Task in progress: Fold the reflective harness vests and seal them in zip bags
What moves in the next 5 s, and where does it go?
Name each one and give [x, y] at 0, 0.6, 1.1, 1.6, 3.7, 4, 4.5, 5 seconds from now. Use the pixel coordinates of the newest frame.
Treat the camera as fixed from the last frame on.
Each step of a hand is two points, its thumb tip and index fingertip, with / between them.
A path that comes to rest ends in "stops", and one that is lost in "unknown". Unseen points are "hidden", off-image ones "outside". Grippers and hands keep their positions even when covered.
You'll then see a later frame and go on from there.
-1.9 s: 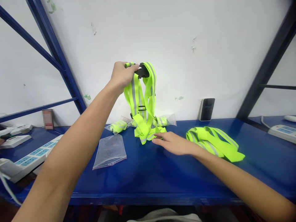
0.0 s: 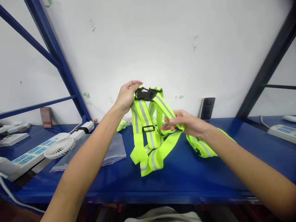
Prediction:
neon yellow reflective harness vest: [152, 126] [146, 110] [141, 113] [136, 117] [154, 89] [161, 108] [150, 111] [153, 115]
left hand: [141, 86]/[144, 85] [121, 67]/[124, 67] unknown
right hand: [168, 120]/[165, 120] [169, 148]/[162, 130] [162, 149]/[156, 141] [150, 136]/[152, 136] unknown

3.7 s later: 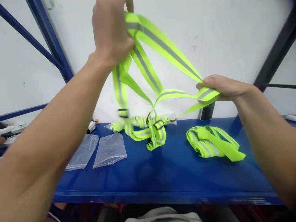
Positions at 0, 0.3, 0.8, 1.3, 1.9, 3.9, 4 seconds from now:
neon yellow reflective harness vest: [153, 89] [160, 109] [149, 112] [152, 115] [148, 129] [162, 115] [164, 125]
left hand: [140, 58]/[140, 42] [137, 58]/[137, 50] [148, 63]/[146, 54] [130, 79]/[130, 73] [155, 77]/[144, 82] [119, 134]/[126, 133] [116, 146]/[126, 138]

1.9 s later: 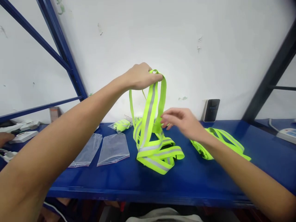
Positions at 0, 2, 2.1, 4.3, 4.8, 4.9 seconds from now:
neon yellow reflective harness vest: [152, 129] [166, 116] [168, 126] [163, 123] [158, 125] [158, 126]
left hand: [160, 79]/[149, 84] [124, 134]/[130, 133] [121, 146]/[130, 138] [151, 77]/[158, 76] [159, 77]/[163, 74] [159, 77]/[162, 75]
right hand: [162, 116]/[163, 117] [222, 35]/[221, 42] [221, 50]/[220, 55] [182, 74]/[187, 74] [156, 141]/[152, 135] [155, 146]/[151, 137]

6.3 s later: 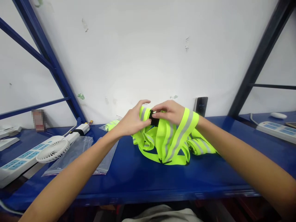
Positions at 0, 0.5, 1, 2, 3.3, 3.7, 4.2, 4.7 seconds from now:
neon yellow reflective harness vest: [164, 136] [145, 107] [142, 123] [148, 133] [152, 131] [145, 128] [147, 128] [147, 122]
left hand: [150, 120]/[151, 103] [133, 77]/[131, 73] [130, 97]/[128, 98] [138, 112]/[144, 104] [148, 94]/[148, 92] [141, 92]/[136, 85] [142, 94]/[141, 82] [140, 94]/[144, 96]
right hand: [152, 116]/[154, 120] [165, 124]/[161, 120] [184, 88]/[170, 99] [154, 104]/[152, 107] [155, 92]/[151, 85] [149, 97]/[145, 88] [148, 98]/[146, 97] [151, 94]/[150, 96]

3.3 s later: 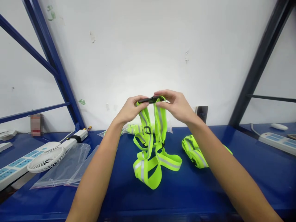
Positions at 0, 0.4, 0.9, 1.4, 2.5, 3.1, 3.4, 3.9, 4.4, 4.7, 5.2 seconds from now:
neon yellow reflective harness vest: [154, 141] [147, 138] [149, 137] [148, 132] [151, 130] [153, 125] [157, 129] [157, 126] [156, 123] [155, 123] [157, 129]
left hand: [151, 103]/[151, 101] [143, 101]/[138, 94] [144, 103]/[144, 91] [142, 103]/[146, 105] [149, 100]/[149, 101] [149, 97]/[146, 92] [149, 98]/[145, 91] [148, 106]/[150, 98] [153, 103]/[149, 100] [152, 103]/[147, 99] [147, 98]/[150, 99]
right hand: [158, 102]/[154, 95] [152, 106]/[148, 96] [151, 107]/[148, 106] [153, 103]/[152, 105] [155, 104]/[155, 102] [156, 96]/[157, 92] [159, 99]/[156, 94] [156, 106]/[159, 94] [156, 102]/[161, 98] [158, 104]/[157, 97] [161, 103]/[156, 100]

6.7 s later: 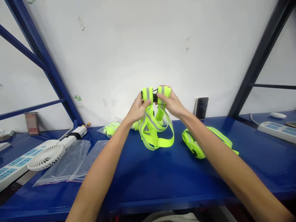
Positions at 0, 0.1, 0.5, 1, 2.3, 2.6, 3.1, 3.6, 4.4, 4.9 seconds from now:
neon yellow reflective harness vest: [155, 116] [156, 117] [160, 110] [162, 108] [172, 102] [174, 102] [173, 103] [166, 107] [156, 151] [156, 152]
left hand: [154, 99]/[152, 93] [154, 100]/[152, 95] [148, 100]/[149, 96] [153, 102]/[148, 102] [155, 112]/[155, 112] [170, 120]/[171, 122] [169, 112]/[170, 100] [169, 111]/[167, 107] [161, 135]/[160, 131] [157, 127]/[159, 124]
right hand: [157, 93]/[160, 90] [158, 93]/[159, 94] [166, 84]/[166, 84] [170, 83]/[172, 84] [186, 76]/[186, 76] [185, 78]/[183, 76] [183, 77]/[181, 75] [174, 77]/[171, 75] [167, 129]/[159, 132] [167, 137]/[157, 130]

